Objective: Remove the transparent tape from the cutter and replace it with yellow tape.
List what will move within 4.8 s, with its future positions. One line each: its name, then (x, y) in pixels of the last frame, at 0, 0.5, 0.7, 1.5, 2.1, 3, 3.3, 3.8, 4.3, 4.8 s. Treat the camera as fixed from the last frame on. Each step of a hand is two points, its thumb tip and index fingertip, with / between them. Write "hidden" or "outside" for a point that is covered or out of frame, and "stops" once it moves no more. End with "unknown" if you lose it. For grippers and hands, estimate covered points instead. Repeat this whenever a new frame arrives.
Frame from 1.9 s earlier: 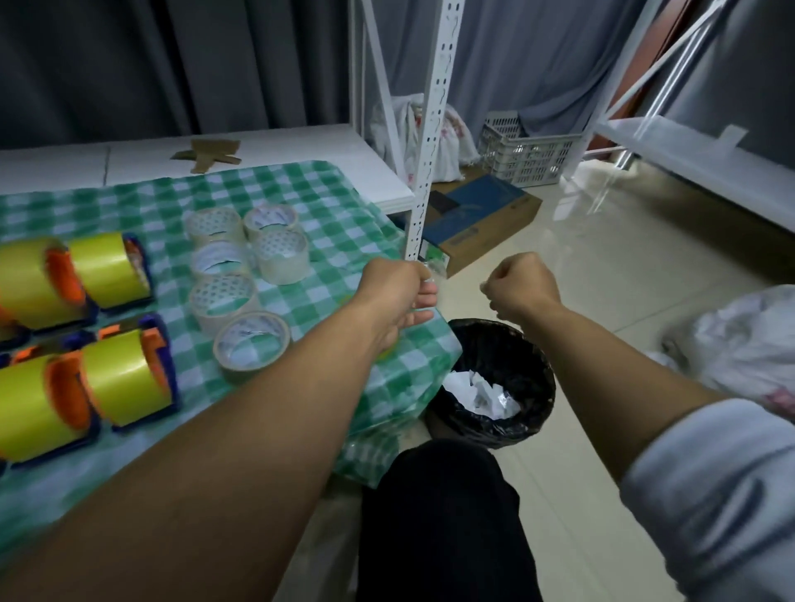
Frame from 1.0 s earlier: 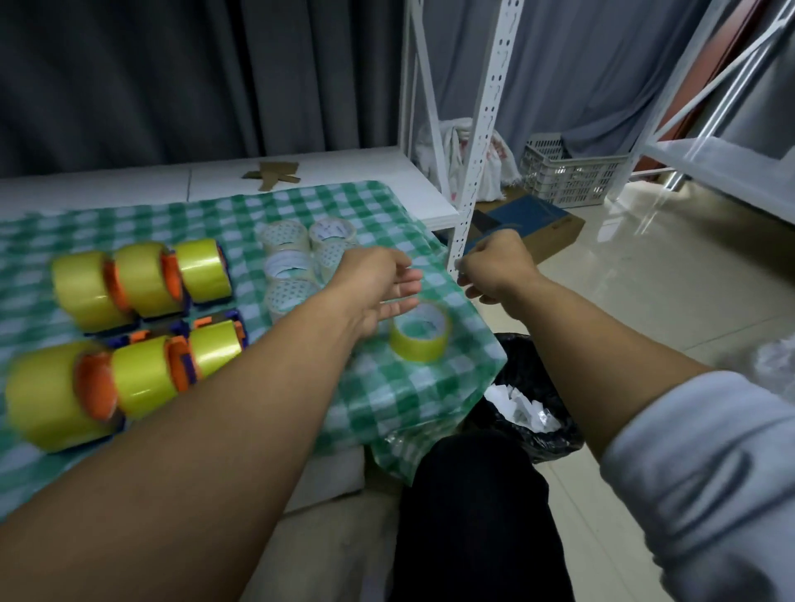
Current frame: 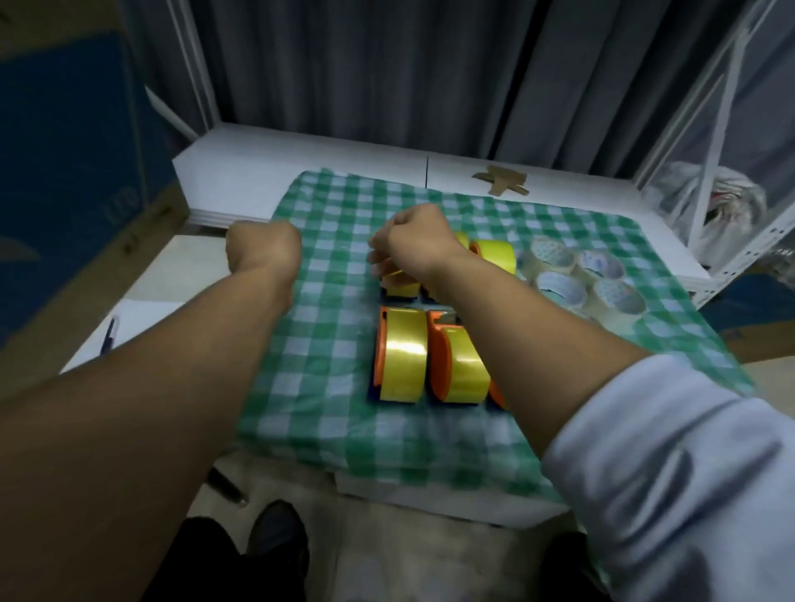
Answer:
orange and blue tape cutter: (290, 250) (269, 236) (269, 233) (472, 143) (567, 177) (545, 193) (547, 201) (552, 208) (533, 209) (553, 217)
thin beige transparent tape roll: (273, 251) (259, 237) (258, 234) (476, 164) (586, 220) (547, 240) (547, 245) (551, 251) (538, 250) (549, 261)
left hand: (285, 230)/(271, 234) (294, 250)/(244, 246) (289, 247)/(245, 244) (482, 208)/(452, 190) (515, 192)/(529, 198) (493, 214)/(517, 225) (499, 216)/(517, 223) (503, 222)/(521, 227) (497, 219)/(507, 230) (497, 225)/(519, 241)
right hand: (379, 243)/(377, 249) (341, 244)/(342, 249) (335, 249)/(339, 253) (456, 166)/(444, 181) (550, 242)/(552, 225) (537, 229)/(536, 227) (535, 237)/(535, 233) (535, 244)/(527, 237) (539, 227)/(524, 238) (507, 228)/(504, 241)

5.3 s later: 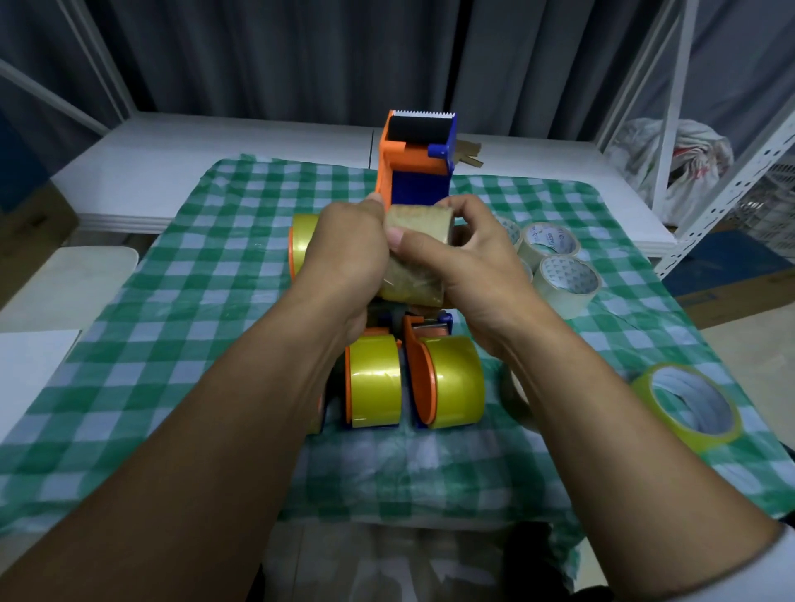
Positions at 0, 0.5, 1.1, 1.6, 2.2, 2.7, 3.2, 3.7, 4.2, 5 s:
orange and blue tape cutter: (414, 199) (393, 199) (402, 195) (460, 206) (500, 215) (514, 224) (512, 227) (509, 235) (500, 232) (540, 264)
thin beige transparent tape roll: (417, 254) (415, 245) (475, 243) (553, 227) (596, 286) (596, 318) (583, 327) (584, 339) (588, 337) (595, 335)
left hand: (378, 194)/(401, 216) (359, 189)/(380, 223) (370, 183)/(404, 211) (469, 206)/(468, 220) (516, 220)/(517, 232) (531, 232)/(529, 243) (530, 238)/(527, 247) (528, 244)/(522, 253) (518, 242)/(510, 251) (562, 283)/(560, 288)
right hand: (385, 237)/(422, 219) (387, 281)/(423, 205) (463, 201)/(465, 213) (540, 189)/(551, 202) (571, 297)/(613, 260) (568, 332)/(607, 280) (559, 348)/(593, 297) (563, 345)/(570, 337) (553, 358)/(553, 345) (634, 388)/(633, 361)

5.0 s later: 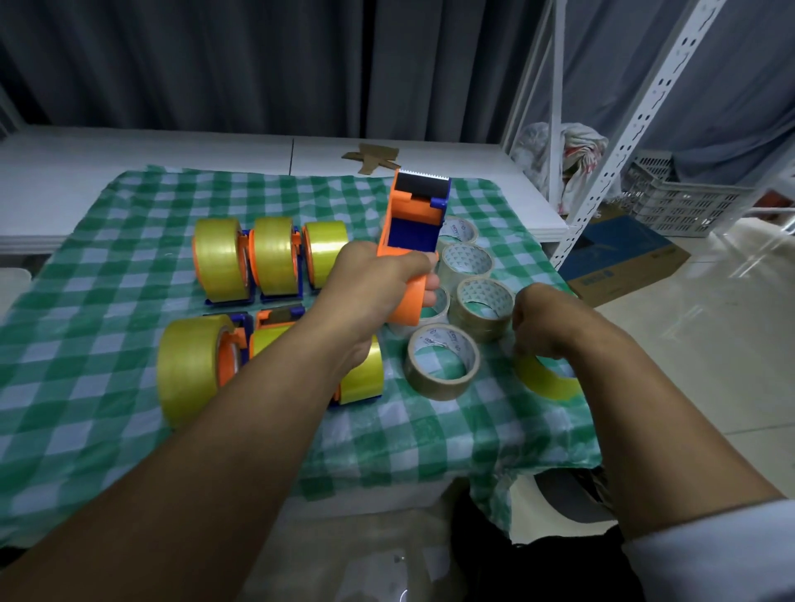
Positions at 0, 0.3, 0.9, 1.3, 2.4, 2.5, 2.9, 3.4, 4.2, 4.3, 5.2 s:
orange and blue tape cutter: (411, 246) (408, 240) (342, 204) (262, 165) (269, 181) (272, 180) (264, 184) (245, 185) (223, 186) (216, 184) (262, 192)
yellow tape roll: (549, 369) (549, 369) (433, 236) (326, 208) (320, 217) (325, 220) (317, 220) (302, 213) (277, 220) (267, 219) (311, 212)
left hand: (431, 260)/(430, 265) (438, 269)/(428, 263) (372, 229)/(365, 223) (321, 198)/(304, 182) (310, 205)/(305, 196) (317, 212)/(308, 199) (308, 203)/(301, 198) (286, 178)/(285, 185) (282, 231)/(272, 212) (274, 226)/(256, 212) (278, 209)/(288, 209)
right hand: (517, 349)/(517, 327) (538, 337)/(525, 318) (446, 229)/(462, 185) (361, 220)/(384, 173) (337, 229)/(349, 184) (342, 218)/(352, 187) (334, 221)/(345, 200) (316, 266)/(316, 214) (311, 238)/(300, 208) (305, 232)/(290, 210) (338, 196)/(336, 201)

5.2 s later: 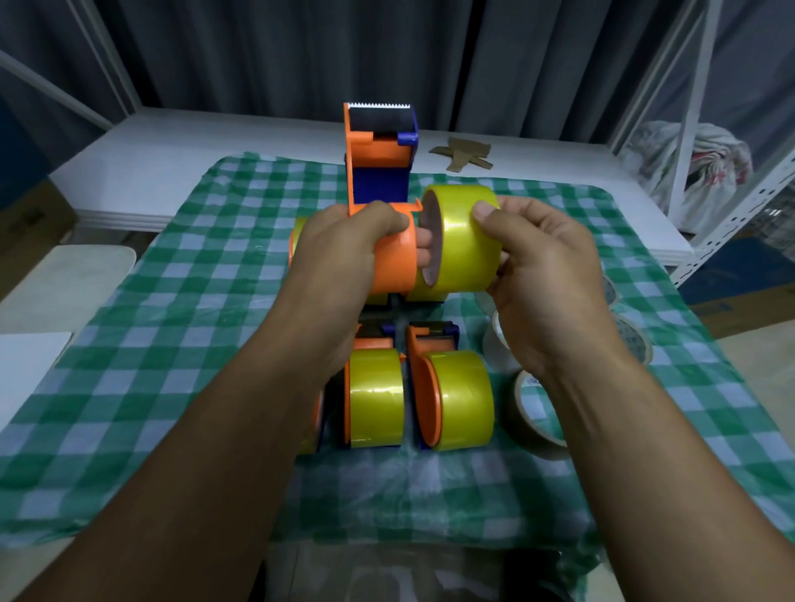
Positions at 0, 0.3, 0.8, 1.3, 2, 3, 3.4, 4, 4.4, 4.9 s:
orange and blue tape cutter: (383, 200) (391, 200) (384, 189) (400, 192) (402, 206) (419, 228) (435, 241) (444, 251) (454, 254) (434, 219)
yellow tape roll: (461, 238) (443, 243) (430, 244) (410, 249) (402, 261) (414, 288) (422, 297) (413, 302) (412, 303) (407, 273)
left hand: (400, 222)/(407, 221) (382, 210)/(394, 220) (368, 193)/(375, 208) (367, 185)/(394, 213) (371, 186)/(423, 222) (403, 183)/(459, 223) (423, 273)/(441, 288) (432, 256)/(439, 290) (424, 259)/(430, 299) (409, 250)/(427, 258)
right hand: (472, 211)/(473, 218) (449, 224)/(460, 226) (438, 241)/(460, 245) (416, 250)/(440, 209) (412, 254)/(415, 218) (435, 235)/(436, 248) (469, 218)/(469, 234) (497, 198)/(499, 220) (522, 172)/(514, 200) (508, 190)/(520, 215)

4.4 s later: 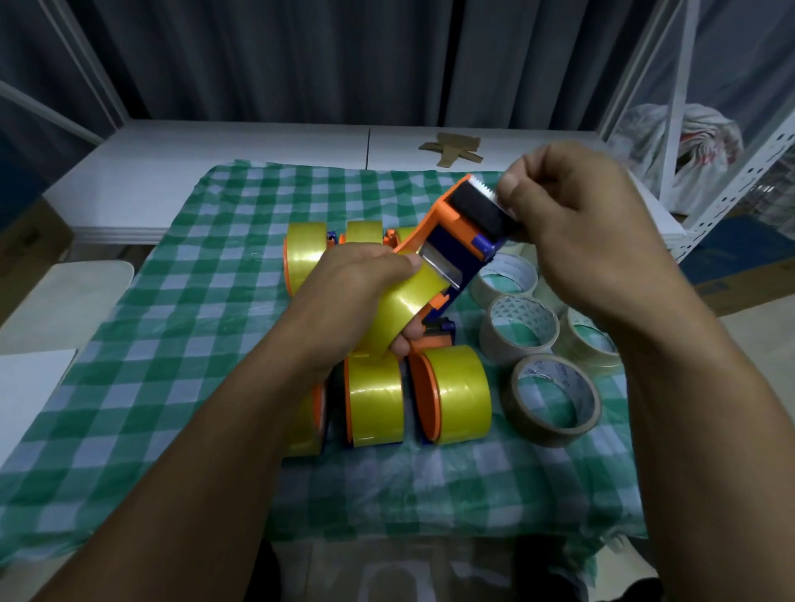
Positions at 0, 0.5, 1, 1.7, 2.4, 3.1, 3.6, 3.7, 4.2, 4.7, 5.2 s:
orange and blue tape cutter: (443, 253) (421, 220) (399, 203) (408, 204) (407, 190) (400, 202) (396, 204) (396, 206) (395, 208) (389, 209) (395, 212)
yellow tape roll: (405, 303) (398, 274) (392, 261) (399, 261) (400, 251) (404, 261) (399, 262) (399, 264) (401, 266) (396, 264) (401, 267)
left hand: (414, 259)/(422, 298) (400, 251)/(417, 258) (392, 249)/(401, 253) (404, 265)/(409, 248) (405, 258)/(408, 234) (416, 260)/(402, 250) (414, 259)/(397, 253) (416, 257)/(398, 252) (419, 255)/(400, 248) (412, 250)/(396, 252) (419, 250)/(403, 252)
right hand: (504, 169)/(498, 197) (492, 188)/(505, 212) (410, 265)/(426, 267) (433, 265)/(437, 282) (427, 253)/(437, 264) (434, 271)/(436, 273) (424, 268)/(431, 272) (428, 271)/(434, 274) (434, 274)/(433, 278) (420, 280)/(428, 270) (432, 274)/(435, 276)

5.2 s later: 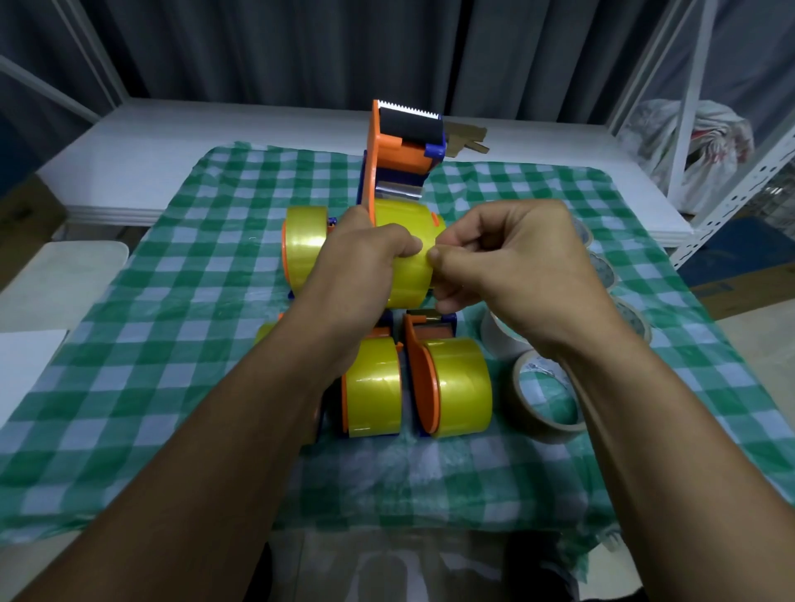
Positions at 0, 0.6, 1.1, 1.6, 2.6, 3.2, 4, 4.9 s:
orange and blue tape cutter: (399, 195) (395, 188) (393, 195) (389, 188) (433, 219) (424, 219) (431, 220) (436, 221)
yellow tape roll: (404, 253) (401, 248) (402, 253) (398, 246) (416, 273) (416, 273) (423, 270) (428, 275)
left hand: (424, 235)/(406, 238) (420, 232)/(404, 236) (425, 230)/(401, 234) (418, 225)/(397, 230) (430, 260)/(432, 255) (428, 262)/(423, 250) (452, 265)/(431, 245) (453, 261)/(441, 262)
right hand: (435, 262)/(439, 264) (431, 258)/(436, 263) (435, 264)/(438, 269) (432, 256)/(432, 265) (498, 204)/(490, 211) (465, 211)/(455, 213) (468, 224)/(449, 226) (472, 209)/(483, 216)

